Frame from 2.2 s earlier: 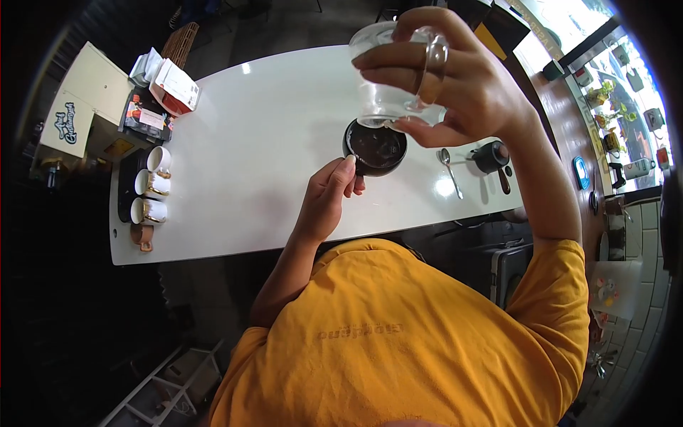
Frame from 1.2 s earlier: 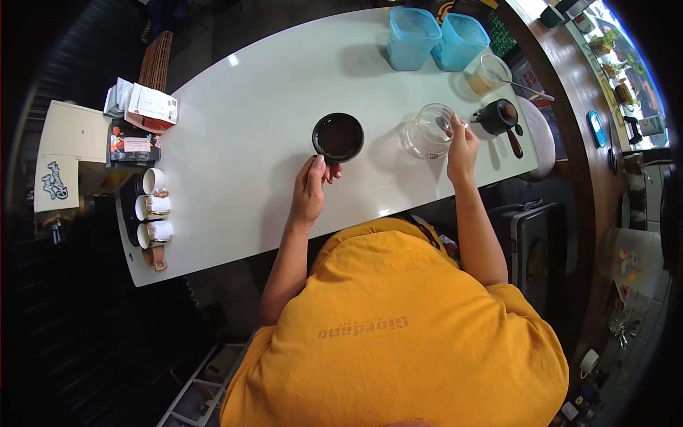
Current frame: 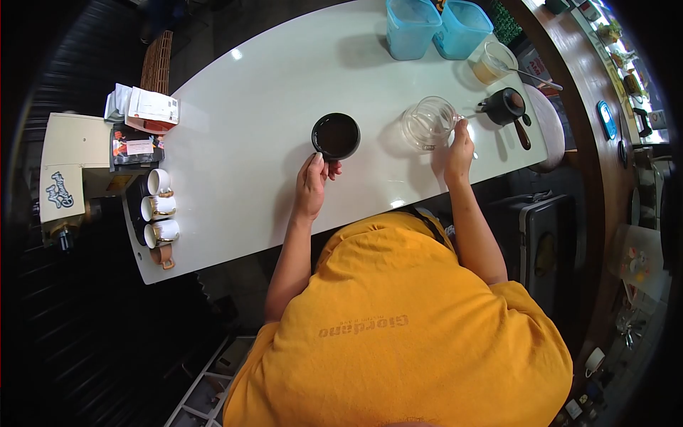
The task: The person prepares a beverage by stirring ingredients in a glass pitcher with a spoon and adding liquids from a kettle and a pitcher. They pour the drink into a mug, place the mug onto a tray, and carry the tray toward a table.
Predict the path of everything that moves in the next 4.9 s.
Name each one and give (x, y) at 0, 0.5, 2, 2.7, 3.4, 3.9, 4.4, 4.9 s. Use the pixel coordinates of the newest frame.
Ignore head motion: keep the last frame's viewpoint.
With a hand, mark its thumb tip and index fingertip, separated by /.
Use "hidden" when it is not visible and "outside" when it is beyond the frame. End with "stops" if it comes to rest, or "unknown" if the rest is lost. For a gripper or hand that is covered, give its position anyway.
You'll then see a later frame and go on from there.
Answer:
left hand: (316, 156)/(325, 172) (316, 160)/(323, 176) (316, 154)/(320, 168) (309, 148)/(313, 164) (291, 155)/(302, 163) (280, 178)/(294, 192) (270, 202)/(279, 224) (291, 325)/(310, 333)
right hand: (463, 119)/(451, 112) (390, 174)/(396, 150) (343, 168)/(339, 120) (335, 159)/(329, 114) (339, 163)/(345, 114) (351, 171)/(353, 146) (364, 190)/(360, 186) (355, 233)/(355, 235)

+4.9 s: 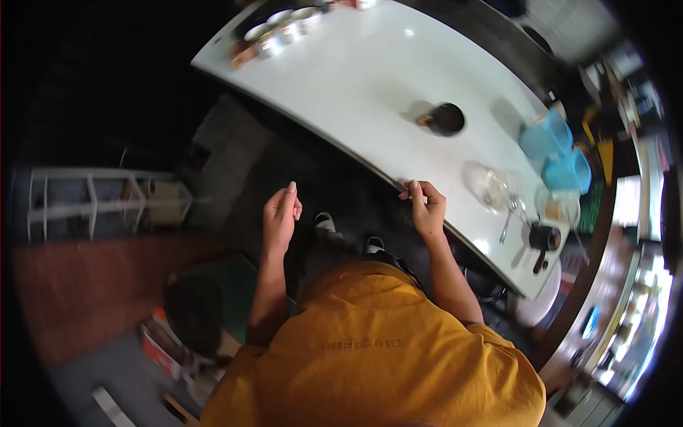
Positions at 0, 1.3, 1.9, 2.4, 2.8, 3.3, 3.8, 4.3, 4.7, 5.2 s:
round dark brown tray: hidden (190, 321) (174, 297) (155, 269) (186, 244) (290, 174) (342, 133) (339, 119) stops
left hand: (291, 184)/(292, 208) (208, 376)/(213, 369) (188, 347)/(194, 341) (155, 315)/(159, 309) (161, 277)/(168, 272) (224, 177)/(229, 173) (275, 122)/(277, 123) (283, 101)/(283, 105) (285, 103)/(287, 103) (278, 106)/(281, 103)
right hand: (408, 184)/(403, 187) (194, 295)/(193, 285) (171, 263)/(174, 263) (169, 223)/(171, 226) (221, 217)/(221, 202) (370, 190)/(378, 173) (411, 160)/(421, 148) (406, 149)/(419, 143) (424, 111)/(422, 118) (429, 109)/(423, 114)

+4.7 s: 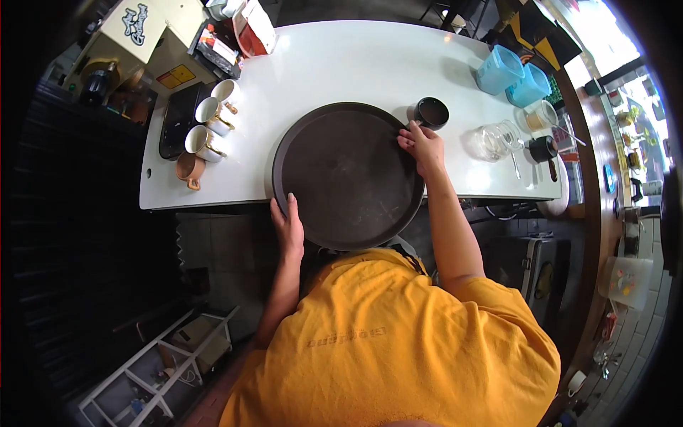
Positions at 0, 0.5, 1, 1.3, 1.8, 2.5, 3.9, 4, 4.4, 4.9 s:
black mug with tan handle: (431, 113) (431, 113) (423, 106) (390, 121) (355, 156) (351, 162) (286, 229) (262, 253) (193, 330) (138, 323)
round dark brown tray: (348, 176) (348, 176) (349, 176) (347, 176) (347, 177) (349, 176) (299, 239) (274, 264) (203, 337) (146, 320)
left hand: (289, 196)/(282, 193) (283, 203)/(278, 196) (289, 214)/(280, 203) (289, 215)/(281, 204) (289, 214)/(280, 205) (288, 213)/(281, 203) (241, 304)/(237, 295) (227, 325)/(224, 314) (192, 381)/(191, 367) (150, 365)/(149, 356)
right hand: (414, 121)/(410, 127) (415, 117)/(407, 123) (410, 119)/(404, 125) (386, 141)/(380, 149) (359, 179)/(357, 189) (358, 188)/(363, 197) (335, 152)/(326, 146) (301, 174)/(294, 167) (192, 268)/(191, 259) (128, 269)/(129, 265)

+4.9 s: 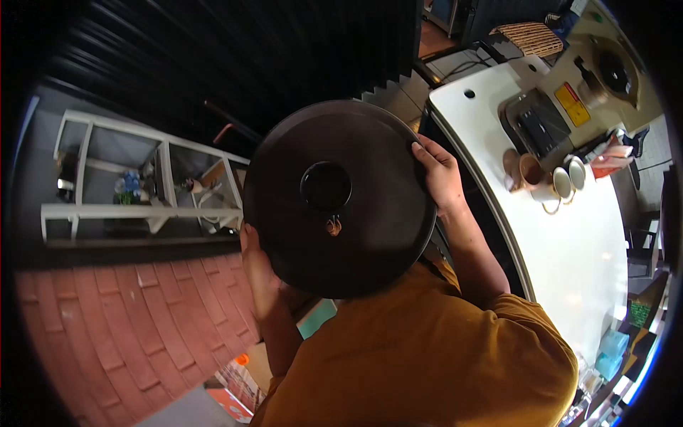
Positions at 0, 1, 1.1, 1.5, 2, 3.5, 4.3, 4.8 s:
black mug with tan handle: (326, 187) (376, 3) (386, 1) outside outside (559, 9) (595, 38) (610, 53)
round dark brown tray: (340, 199) (370, 7) (379, 3) outside outside (554, 6) (591, 36) (607, 52)
left hand: (248, 225)/(256, 209) outside outside outside outside outside/(556, 5) (579, 18)/(581, 25) (593, 31)/(594, 39)
right hand: (416, 144)/(408, 136) (435, 15)/(442, 20) (440, 16)/(448, 21) (481, 22)/(490, 29) (508, 18)/(518, 31) (568, 19)/(573, 26) (611, 59)/(613, 63) (625, 72)/(626, 75)

